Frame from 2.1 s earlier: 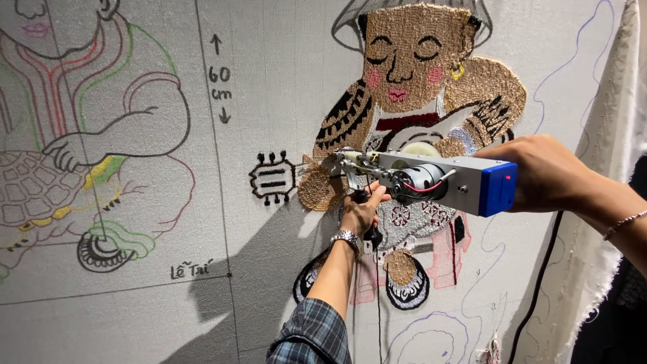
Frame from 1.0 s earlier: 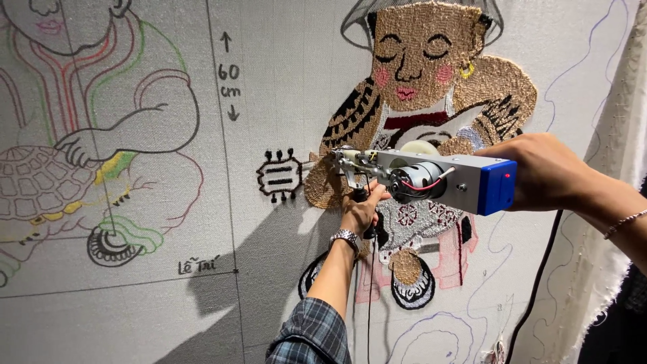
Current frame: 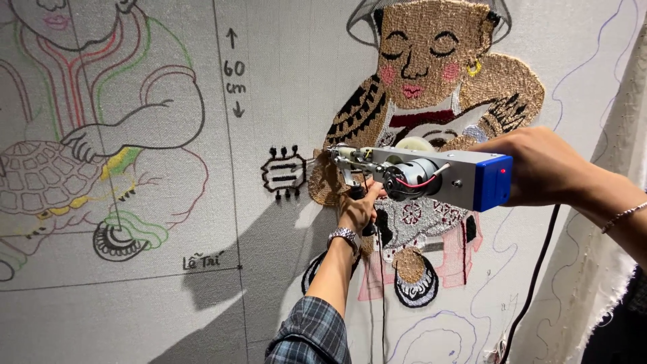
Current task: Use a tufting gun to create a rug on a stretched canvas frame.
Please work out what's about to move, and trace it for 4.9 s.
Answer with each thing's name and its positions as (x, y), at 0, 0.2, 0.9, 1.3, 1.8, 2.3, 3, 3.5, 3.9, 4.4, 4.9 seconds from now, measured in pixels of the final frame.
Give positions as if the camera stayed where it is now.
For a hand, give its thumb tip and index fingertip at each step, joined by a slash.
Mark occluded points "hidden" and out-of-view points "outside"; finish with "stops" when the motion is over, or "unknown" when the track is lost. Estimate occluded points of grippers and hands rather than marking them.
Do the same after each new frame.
silver and blue tufting gun: (427, 175) (426, 173) (423, 172) (420, 173) (424, 178) (518, 208) (519, 263) (477, 255) (359, 255) (335, 277) (340, 278)
left hand: (376, 188)/(382, 188) (379, 180)/(383, 189) (375, 180)/(375, 183) (371, 184)/(376, 194) (371, 184)/(376, 192) (425, 205)/(420, 227) (433, 260)/(426, 254) (398, 268)/(404, 265) (309, 297)/(320, 294) (284, 319)/(292, 317) (288, 317)/(296, 314)
right hand: (481, 193)/(459, 155) (479, 192)/(458, 154) (473, 193)/(454, 151) (471, 194)/(451, 153) (473, 201)/(454, 158) (596, 257)/(595, 237) (540, 305)/(518, 302) (522, 284)/(490, 293) (438, 200)/(435, 179) (382, 187)/(395, 158) (376, 184)/(386, 158)

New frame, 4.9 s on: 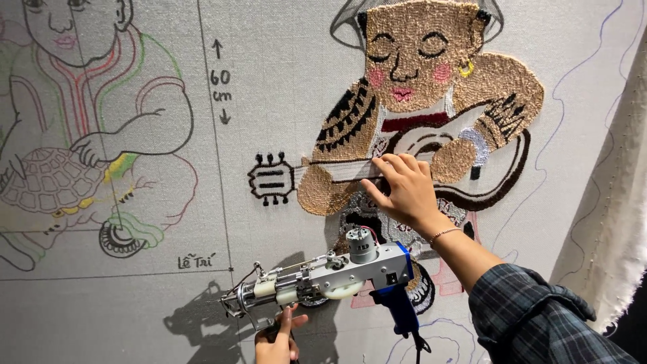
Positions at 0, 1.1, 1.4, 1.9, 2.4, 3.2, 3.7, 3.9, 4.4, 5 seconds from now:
silver and blue tufting gun: (339, 275) (330, 288) (334, 292) (335, 293) (334, 293) (341, 300) (343, 302) (343, 302) (343, 299) (397, 266)
left hand: (287, 310)/(295, 308) (278, 325)/(286, 321) (278, 325)/(284, 326) (279, 327)/(286, 329) (276, 326)/(277, 333) (284, 331)/(288, 334) (284, 333)/(290, 337) (286, 334)/(290, 337) (289, 334)/(293, 334) (325, 291)/(335, 294)
right hand: (365, 184)/(377, 159) (314, 197)/(307, 166) (318, 177)/(318, 164) (311, 161)/(318, 159) (314, 172)/(327, 164) (325, 166)/(325, 159) (319, 184)/(322, 179) (316, 181)/(317, 161) (347, 195)/(344, 184) (461, 302)/(418, 294)

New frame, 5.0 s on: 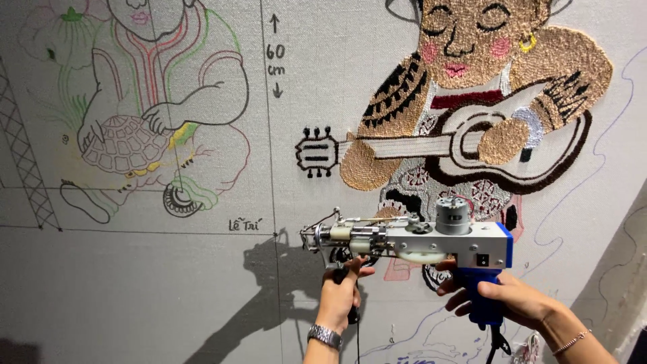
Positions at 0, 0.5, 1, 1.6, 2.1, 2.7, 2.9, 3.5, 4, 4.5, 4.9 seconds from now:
silver and blue tufting gun: (427, 244) (481, 255) (487, 222) (478, 171) (486, 173) (477, 170) (472, 167) (470, 166) (471, 166) (459, 160) (446, 158)
left hand: (354, 260)/(363, 265) (396, 263)/(403, 271) (408, 234)/(405, 226) (410, 183)/(408, 189) (419, 182)/(414, 191) (410, 177)/(403, 190) (409, 173)/(395, 191) (409, 171)/(391, 192) (410, 172)/(392, 194) (405, 168)/(390, 185) (402, 169)/(378, 178)
right hand: (488, 281)/(445, 272) (517, 294)/(496, 295) (516, 257)/(525, 274) (499, 212)/(506, 180) (518, 217)/(523, 195) (503, 210)/(512, 187) (494, 206)/(500, 179) (495, 204)/(503, 180) (504, 207)/(507, 182) (489, 198)/(498, 177) (482, 185)/(486, 145)

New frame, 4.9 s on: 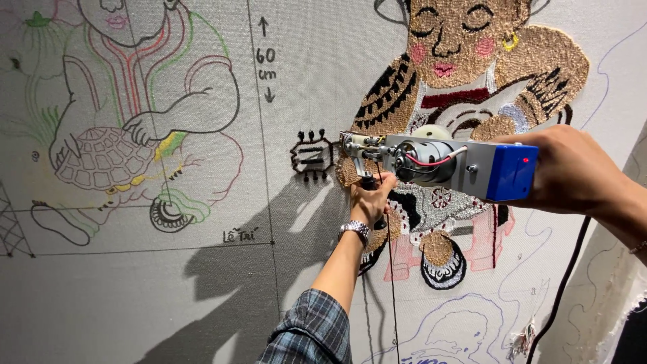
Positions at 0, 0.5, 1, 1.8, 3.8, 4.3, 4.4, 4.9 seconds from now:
silver and blue tufting gun: (441, 163) (429, 161) (445, 141) (436, 153) (515, 150) (548, 177) (543, 184) (535, 221)
left hand: (394, 175)/(367, 184) (394, 197)/(383, 186) (400, 179)/(399, 173) (385, 191)/(397, 174) (436, 180)/(430, 182) (442, 197)/(427, 193) (407, 178)/(394, 182) (341, 150)/(338, 154)
right hand: (485, 191)/(485, 150) (489, 186)/(475, 144) (489, 174)/(497, 152) (499, 182)/(492, 148) unknown

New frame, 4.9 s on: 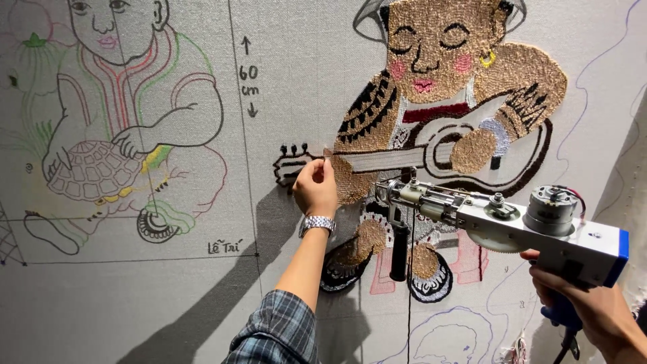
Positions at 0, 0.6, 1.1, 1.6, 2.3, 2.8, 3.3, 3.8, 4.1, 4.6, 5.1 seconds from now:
silver and blue tufting gun: (514, 229) (515, 251) (504, 264) (491, 266) (485, 267) (489, 275) (492, 264) (488, 249) (488, 247) (486, 245) (477, 232)
left hand: (326, 161)/(324, 165) (328, 170)/(314, 167) (317, 156)/(308, 164) (314, 158)/(302, 148) (322, 155)/(319, 149) (327, 150)/(323, 151) (339, 190)/(336, 198) (395, 256)/(400, 254) (397, 264)/(400, 266) (397, 254)/(401, 260) (404, 244)/(397, 238)
right hand: (535, 271)/(527, 256) (530, 294)/(525, 283) (520, 304)/(515, 291) (509, 310)/(503, 296) (503, 310)/(497, 302) (505, 327)/(499, 311) (507, 308)/(498, 301) (511, 291)/(499, 292) (513, 288)/(510, 298) (510, 285)/(506, 293) (501, 269)/(498, 271)

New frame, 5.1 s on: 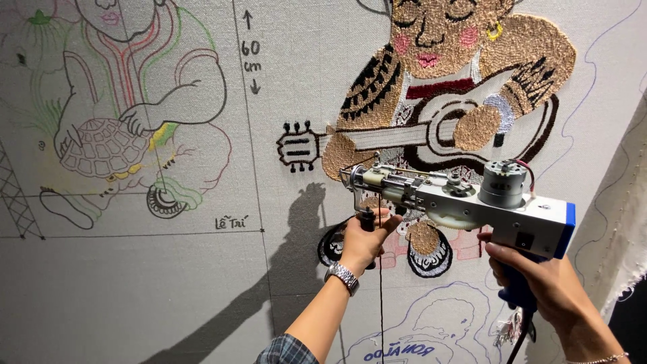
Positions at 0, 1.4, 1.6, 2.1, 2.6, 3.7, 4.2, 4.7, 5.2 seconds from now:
silver and blue tufting gun: (470, 208) (440, 187) (438, 185) (422, 180) (396, 186) (414, 165) (414, 180) stops
left hand: (397, 220)/(391, 214) (388, 194)/(383, 189) (388, 193)/(382, 189) (383, 191)/(381, 196) (375, 196)/(376, 203) (374, 179)/(374, 180) (372, 182)/(373, 184) (373, 183)/(374, 192) (370, 184)/(372, 196)
right hand: (490, 245)/(487, 247) (464, 225)/(476, 206) (456, 222)/(465, 205) (441, 215)/(451, 190) (430, 204)/(426, 163) (443, 194)/(455, 174) (448, 203)/(450, 180) (446, 203)/(444, 179) (443, 205)/(443, 179)

